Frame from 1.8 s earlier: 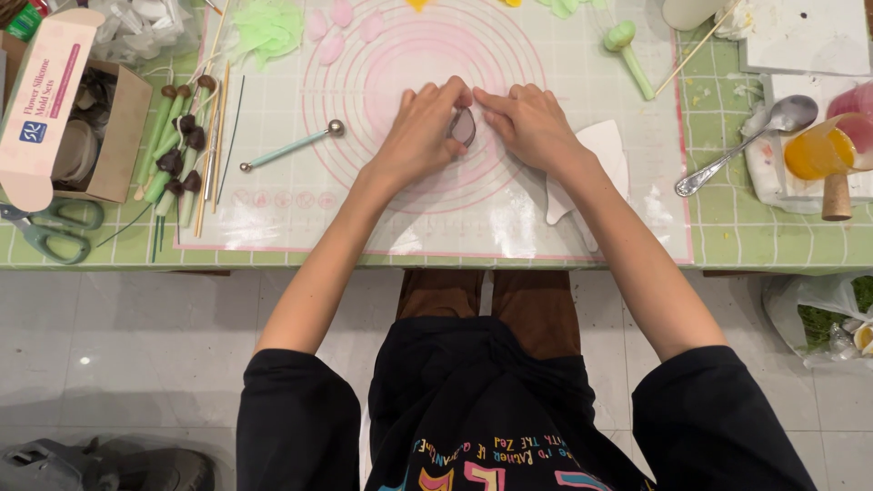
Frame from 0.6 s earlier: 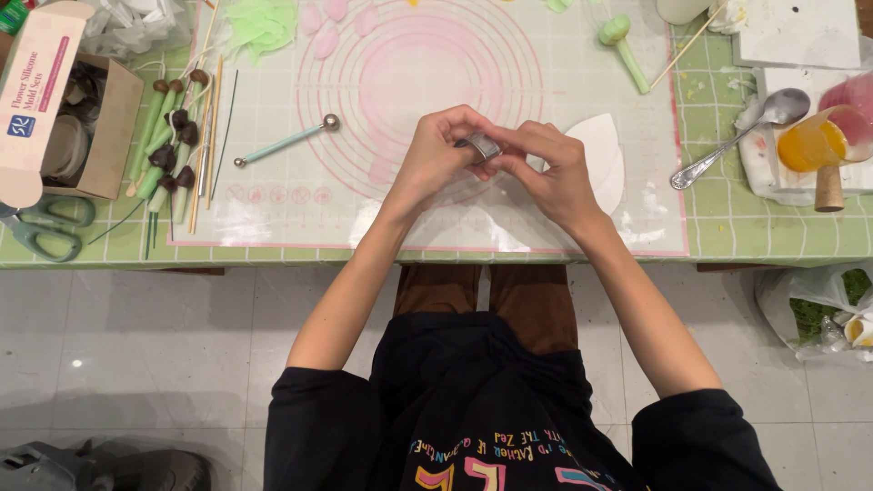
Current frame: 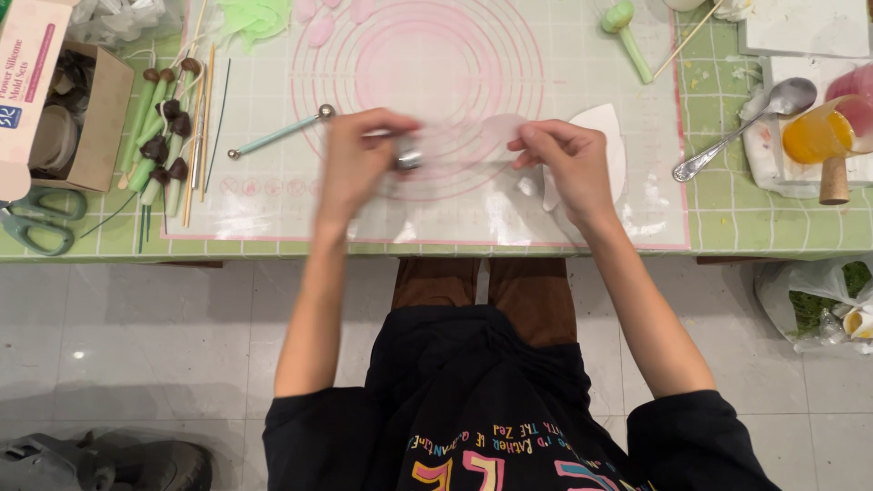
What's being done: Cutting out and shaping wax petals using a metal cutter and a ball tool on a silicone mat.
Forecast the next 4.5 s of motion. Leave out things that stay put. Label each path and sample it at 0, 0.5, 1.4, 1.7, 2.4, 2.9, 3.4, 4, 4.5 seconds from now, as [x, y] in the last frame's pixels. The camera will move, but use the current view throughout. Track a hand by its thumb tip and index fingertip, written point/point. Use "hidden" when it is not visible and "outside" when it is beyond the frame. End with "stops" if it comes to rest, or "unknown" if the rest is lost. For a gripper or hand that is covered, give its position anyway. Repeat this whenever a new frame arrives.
small metal petal cutter: [406, 154] [288, 135] stops
thin pink wax petal: [505, 130] [521, 134] [540, 160] [591, 180] [592, 187] stops
white leaf-shaped mold top half: [592, 147] [592, 147] [624, 130] [663, 95] [655, 110] [633, 124] stops
left hand: [391, 147]/[413, 128] [417, 140]/[415, 123] [531, 148]/[530, 148] [590, 173]/[587, 172] [587, 181]/[592, 164] [588, 179]/[586, 176] [583, 179]/[595, 175] stops
right hand: [527, 134]/[516, 134] [545, 152]/[530, 147] [654, 130]/[639, 137] [724, 88]/[702, 81] [704, 109]/[686, 100] [678, 141]/[665, 127] [669, 148]/[655, 135] stops

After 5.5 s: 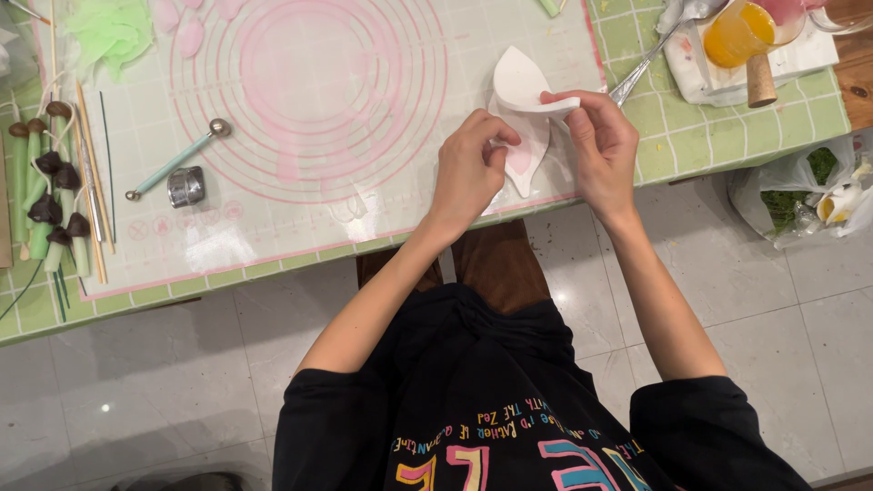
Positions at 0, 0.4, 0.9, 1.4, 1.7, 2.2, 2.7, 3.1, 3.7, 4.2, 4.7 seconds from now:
white leaf-shaped mold top half: [527, 89] [522, 94] [520, 113] [521, 119] [522, 120] [517, 126] [515, 121] [511, 119] [514, 113] stops
white leaf-shaped mold bottom half: [527, 139] [527, 139] [527, 139] hidden hidden hidden [517, 174] [520, 169] [519, 159] [521, 153] [519, 163]
left hand: [500, 150]/[510, 142] [493, 110]/[495, 117] [501, 142]/[491, 125] [501, 149]/[496, 140] [510, 173]/[510, 165] [516, 204]/[512, 201] [524, 202]/[523, 159] [500, 166]/[510, 161] [522, 184]/[516, 143] [520, 161]/[504, 144] [514, 165]/[521, 134]
right hand: [573, 109]/[558, 97] [558, 134]/[546, 118] [541, 181]/[529, 163] [537, 196]/[526, 171] [538, 200]/[527, 174] [554, 181]/[537, 162] [533, 182]/[529, 161] [532, 181]/[534, 151] [539, 160]/[531, 141] [546, 171]/[536, 142] [546, 152]/[534, 139]

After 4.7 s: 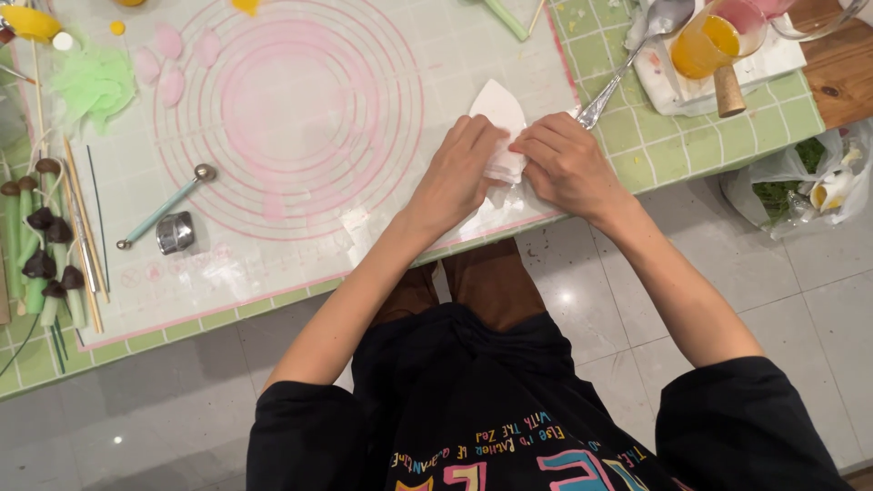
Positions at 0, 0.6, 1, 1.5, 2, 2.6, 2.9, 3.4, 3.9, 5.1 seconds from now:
thin pink wax petal: hidden hidden hidden hidden hidden [505, 163] [505, 163] [502, 167] [524, 190] [500, 168]
white leaf-shaped mold top half: [498, 127] [503, 122] [495, 126] [497, 123] [493, 122] [497, 107] [481, 116] [493, 122] [505, 126] [505, 126]
white leaf-shaped mold bottom half: [502, 176] [508, 156] [502, 165] [504, 153] [491, 160] [504, 149] [511, 139] [516, 140] [546, 157] hidden
teal ball tool with steel ends: [165, 207] [165, 207] [165, 207] [165, 207] [165, 207] [165, 207] [165, 207] [165, 207] [165, 207] [189, 204]
left hand: [499, 177]/[502, 147] [497, 165]/[496, 152] [480, 162]/[485, 146] [490, 158]/[484, 151] [511, 174]/[503, 138] [466, 131]/[479, 134] [486, 159]/[491, 146] [501, 173]/[493, 162] [511, 187]/[507, 179] [186, 195]/[186, 195]
right hand: [530, 161]/[516, 150] [523, 161]/[515, 144] [532, 150]/[512, 141] [533, 148]/[516, 141] [528, 151]/[512, 140] [538, 176]/[558, 108] [520, 186]/[554, 109] [518, 189]/[547, 118] [558, 182]/[570, 150] [548, 101]/[476, 90]

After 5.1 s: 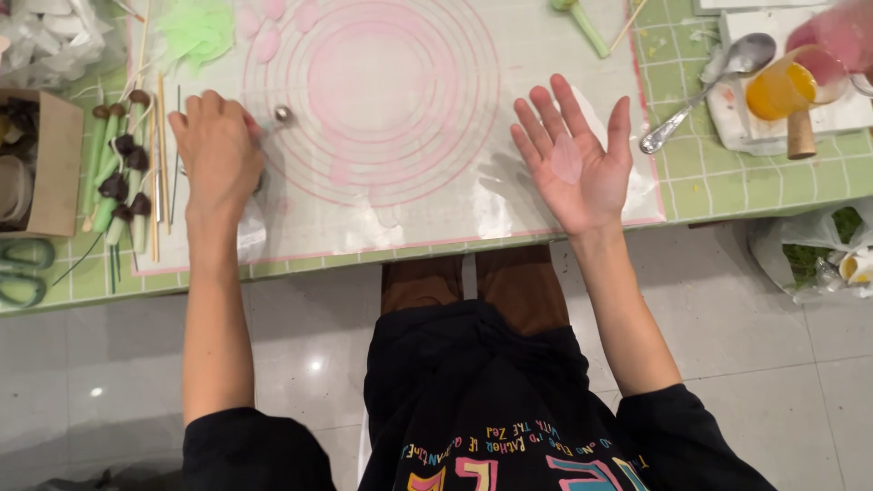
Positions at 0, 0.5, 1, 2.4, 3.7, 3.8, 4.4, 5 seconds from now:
thin pink wax petal: [566, 160] [575, 166] [591, 154] [575, 162] [584, 168] stops
teal ball tool with steel ends: [251, 139] [545, 167] [569, 165] [220, 126] [194, 125] stops
left hand: [246, 132]/[246, 132] [537, 175]/[525, 164] [557, 167]/[547, 168] [229, 115]/[224, 104] [577, 175]/[584, 161] [581, 174]/[590, 160] [582, 177]/[571, 162] [559, 145]/[546, 143]
right hand: [629, 101]/[557, 79] [642, 105]/[560, 82] [657, 118]/[576, 103] [647, 112]/[575, 75] [670, 127]/[594, 72] [671, 127]/[594, 70] [675, 125]/[601, 71] [666, 115]/[595, 66]

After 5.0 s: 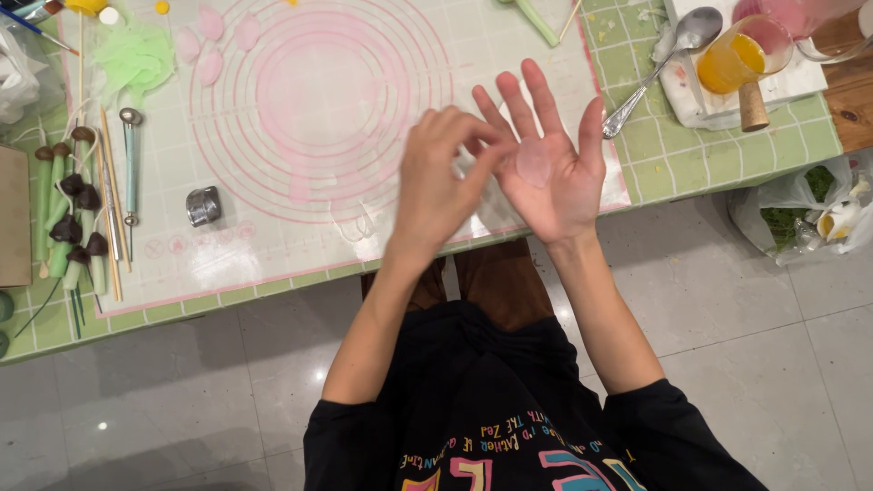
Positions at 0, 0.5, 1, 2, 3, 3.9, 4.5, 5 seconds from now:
thin pink wax petal: [533, 162] [500, 146] [504, 150] [496, 159] [495, 176] [485, 158] stops
left hand: [503, 146]/[490, 146] [501, 132]/[483, 143] [498, 136]/[480, 145] [487, 139]/[485, 140] [488, 163]/[494, 149] [473, 154]/[479, 136] [481, 160]/[474, 157] [483, 166]/[477, 160]
right hand: [603, 105]/[529, 65] [513, 146]/[502, 136] [516, 147]/[506, 135] [519, 151]/[492, 149] [508, 164]/[486, 169] [497, 166]/[488, 153] [497, 159]/[495, 148] [500, 162]/[497, 151]

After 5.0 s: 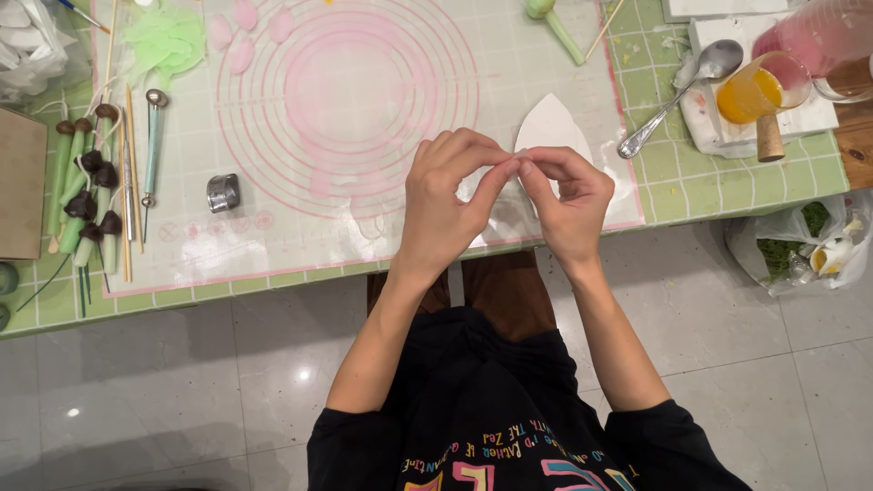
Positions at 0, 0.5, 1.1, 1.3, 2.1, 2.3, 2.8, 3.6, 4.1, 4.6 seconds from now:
thin pink wax petal: [517, 162] [522, 166] [522, 163] [524, 159] [498, 149] [500, 152] [507, 155] [432, 123] [244, 15] hidden
left hand: [514, 167]/[508, 161] [516, 166]/[510, 169] [518, 164]/[509, 166] [520, 162]/[510, 165] [486, 144]/[492, 150] [498, 153]/[497, 152] [504, 157]/[497, 158] [420, 123]/[424, 121] [241, 1]/[237, 2] outside
right hand: [525, 166]/[524, 155] [527, 175]/[524, 160] [532, 168]/[527, 158] [527, 165]/[525, 156] [529, 152]/[525, 132] [504, 158]/[502, 141] [517, 154]/[510, 148] [528, 140]/[527, 119] [543, 189]/[568, 136] [524, 209]/[550, 144]

